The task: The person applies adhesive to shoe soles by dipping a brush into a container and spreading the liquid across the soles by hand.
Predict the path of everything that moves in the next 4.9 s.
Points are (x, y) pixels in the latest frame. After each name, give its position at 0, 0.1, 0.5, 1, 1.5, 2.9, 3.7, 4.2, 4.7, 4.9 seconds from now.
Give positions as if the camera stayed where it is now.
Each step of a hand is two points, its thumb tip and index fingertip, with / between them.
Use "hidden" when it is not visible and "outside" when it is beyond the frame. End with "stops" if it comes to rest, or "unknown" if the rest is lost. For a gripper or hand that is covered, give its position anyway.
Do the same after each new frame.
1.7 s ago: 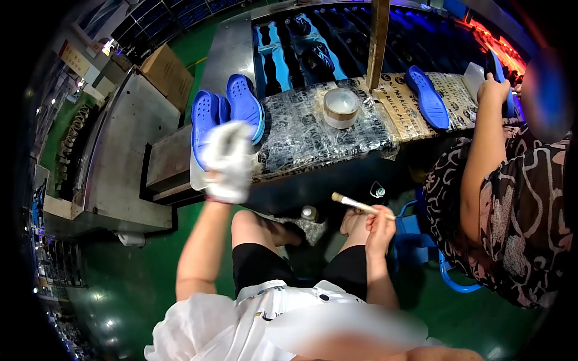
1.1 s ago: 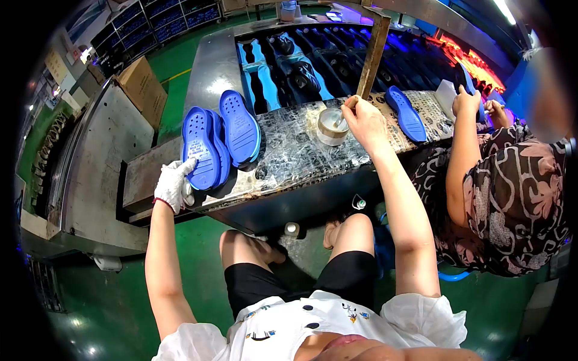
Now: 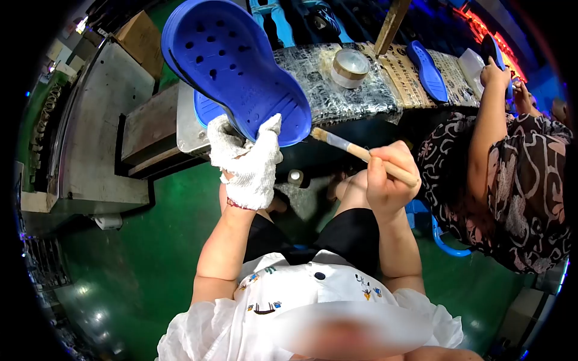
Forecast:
wooden-handled glue brush: (364, 155) (362, 153) (361, 161) (379, 171) (351, 188) (372, 65) (353, 52) (368, 47) (366, 52) (374, 50)
blue shoe sole: (235, 77) (239, 76) (240, 80) (281, 80) (423, 83) (411, 79) stops
blue shoe sole: (245, 65) (245, 65) (245, 65) (245, 65) (245, 65) (245, 65) (238, 108) (239, 110) (240, 107) (236, 102)
left hand: (275, 119)/(248, 118) (278, 121)/(251, 121) (278, 125)/(250, 125) (305, 124)/(283, 119) (422, 94)/(414, 107) (239, 118)/(241, 108) (229, 158)/(231, 153) (213, 138)/(214, 135) (222, 132)/(227, 132) (225, 132)/(230, 130)
right hand: (364, 154)/(371, 152) (362, 152)/(370, 150) (363, 160)/(372, 158) (388, 172)/(387, 172) (354, 184)/(357, 185) (365, 82)/(366, 70) (352, 74)/(349, 62) (370, 56)/(371, 48) (364, 45)/(369, 50) (372, 44)/(375, 47)

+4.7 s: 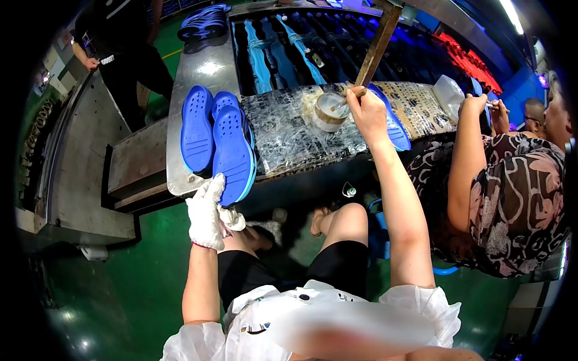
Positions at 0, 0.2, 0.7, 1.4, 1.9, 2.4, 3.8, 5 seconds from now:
wooden-handled glue brush: (350, 98) (357, 96) (364, 187) (334, 207) (352, 205) (335, 222) (324, 220) (320, 224)
blue shoe sole: (233, 154) (231, 151) (205, 123) (239, 125) (242, 124) (402, 123) (397, 94) (397, 94)
left hand: (218, 180)/(222, 178) (222, 181)/(225, 178) (245, 168)/(230, 162) (279, 185)/(263, 174) (280, 183)/(266, 177) (419, 151)/(411, 158) (265, 127)/(253, 120) (184, 146)/(180, 158)
right hand: (348, 92)/(352, 96) (356, 91)/(358, 94) (382, 185)/(373, 183) (340, 205)/(342, 207) (361, 203)/(358, 203) (344, 219)/(341, 220) (333, 212)/(329, 214) (326, 214)/(325, 217)

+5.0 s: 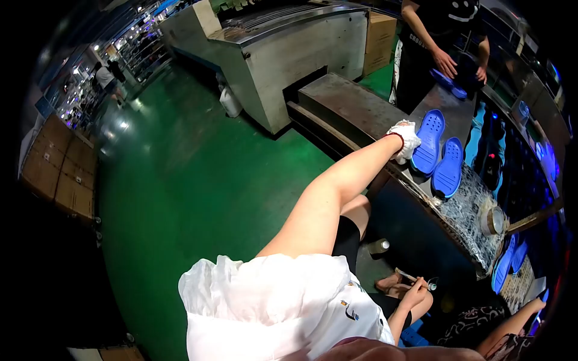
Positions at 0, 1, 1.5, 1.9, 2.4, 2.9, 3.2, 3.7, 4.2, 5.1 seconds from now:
wooden-handled glue brush: (411, 278) (448, 284) (448, 282) (446, 290) (421, 286) (420, 286) (419, 285) (414, 283) (416, 283) (450, 298)
blue shoe sole: (428, 142) (452, 185) (452, 188) (451, 185) (491, 284) (513, 263) stops
blue shoe sole: hidden hidden hidden hidden (459, 169) (459, 169) (459, 169) (450, 165) (477, 165) (446, 183)
left hand: (421, 143)/(409, 144) (439, 223)/(434, 203) (441, 225)/(435, 207) (443, 226)/(437, 206) (492, 284)/(488, 282) (467, 251)/(472, 244) (440, 193)/(443, 187) (441, 177)/(432, 179) (452, 201)/(454, 193) (445, 241)/(443, 234)
right hand: (422, 277)/(417, 279) (446, 286)/(451, 286) (449, 286)/(452, 287) (450, 294)/(451, 294) (428, 293)/(425, 293) (428, 290)/(425, 289) (427, 289)/(423, 288) (425, 287)/(420, 286) (428, 293)/(425, 290) (452, 312)/(453, 307)

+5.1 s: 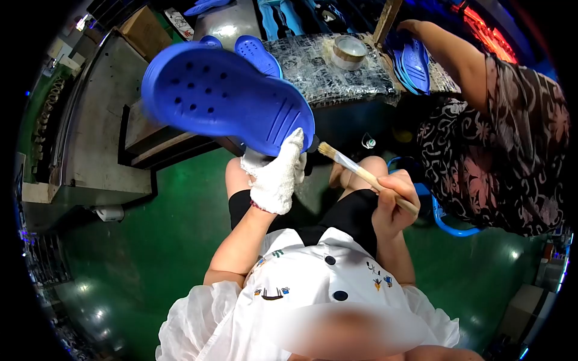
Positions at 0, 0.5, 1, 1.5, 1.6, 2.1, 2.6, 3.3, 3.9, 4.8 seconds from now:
wooden-handled glue brush: (367, 177) (357, 172) (359, 182) (365, 176) (379, 171) (357, 183) (356, 164) (349, 161) (343, 164) (363, 152)
blue shoe sole: (228, 97) (250, 93) (240, 111) (239, 108) (239, 98) (413, 79) (431, 38) (447, 61) stops
blue shoe sole: (210, 42) (210, 42) (210, 42) (210, 42) (210, 42) (210, 42) (210, 42) (210, 42) (210, 42) (197, 93)
left hand: (299, 134)/(291, 129) (308, 139)/(300, 132) (310, 140)/(306, 143) (307, 136)/(298, 133) (306, 130)/(294, 126) (423, 111)/(414, 113) (436, 46)/(429, 48) (443, 66)/(432, 65) (202, 72)/(197, 85) (243, 112)/(230, 107)
right hand: (385, 189)/(384, 178) (361, 175)/(367, 172) (361, 182)/(364, 180) (371, 176)/(371, 176) (387, 172)/(384, 172) (361, 165)/(359, 167) (362, 162)/(358, 164) (358, 159)/(355, 161) (354, 159)/(351, 161) (380, 156)/(375, 151)

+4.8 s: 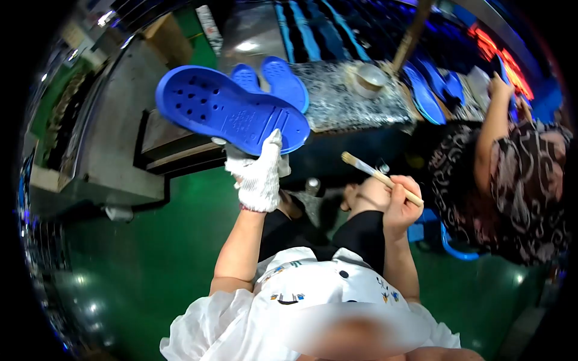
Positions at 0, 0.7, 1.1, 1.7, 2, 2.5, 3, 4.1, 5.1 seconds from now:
wooden-handled glue brush: (381, 178) (367, 188) (371, 192) (393, 187) (382, 201) (370, 193) (361, 194) (388, 188) (362, 193)
blue shoe sole: (233, 110) (252, 120) (253, 123) (281, 116) (412, 135) (425, 90) stops
blue shoe sole: (284, 83) (284, 83) (284, 83) (284, 83) (284, 83) (284, 83) (284, 83) (243, 127) (274, 123)
left hand: (275, 133)/(262, 127) (301, 158)/(277, 145) (306, 158)/(287, 147) (330, 152)/(317, 148) (417, 160)/(408, 161) (410, 131)/(403, 117) (298, 127)/(297, 120) (293, 150)/(292, 155) (321, 167)/(318, 163)
right hand: (396, 182)/(391, 177) (368, 188)/(373, 186) (375, 194)/(375, 188) (397, 190)/(398, 188) (380, 197)/(379, 197) (377, 191)/(377, 191) (371, 191)/(368, 192) (402, 191)/(397, 187) (365, 194)/(368, 194)

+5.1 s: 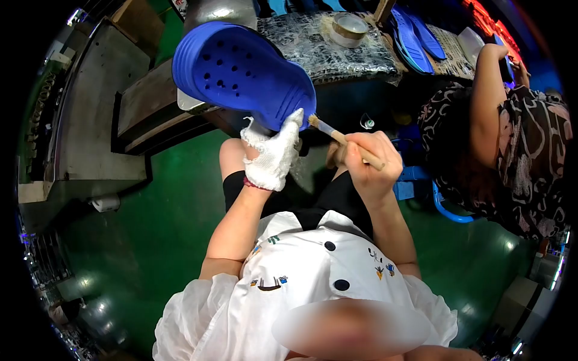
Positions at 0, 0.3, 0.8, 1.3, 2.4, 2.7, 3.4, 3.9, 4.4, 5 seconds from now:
wooden-handled glue brush: (346, 142) (351, 146) (367, 140) (353, 146) (340, 144) (337, 150) (346, 137) (330, 150) (331, 148) (335, 152)
blue shoe sole: (244, 77) (246, 77) (239, 77) (313, 40) (411, 43) stops
blue shoe sole: (216, 53) (216, 53) (216, 53) (216, 53) (216, 53) (202, 66) (167, 103) (209, 97) (215, 100) (217, 102)
left hand: (297, 117)/(295, 112) (302, 119)/(298, 114) (297, 111)/(295, 115) (353, 71)/(346, 82) (221, 50)/(195, 66) (186, 78)/(181, 92) (196, 110)/(196, 115) (249, 126)/(235, 119) (257, 126)/(246, 123) (264, 127)/(258, 128)
right hand: (350, 143)/(354, 143) (352, 147)/(358, 147) (375, 141)/(374, 137) (359, 145)/(357, 145) (351, 140)/(349, 141) (350, 144)/(348, 147) (359, 138)/(357, 137) (334, 150)/(338, 147) (337, 151)/(342, 149) (348, 154)/(346, 150)

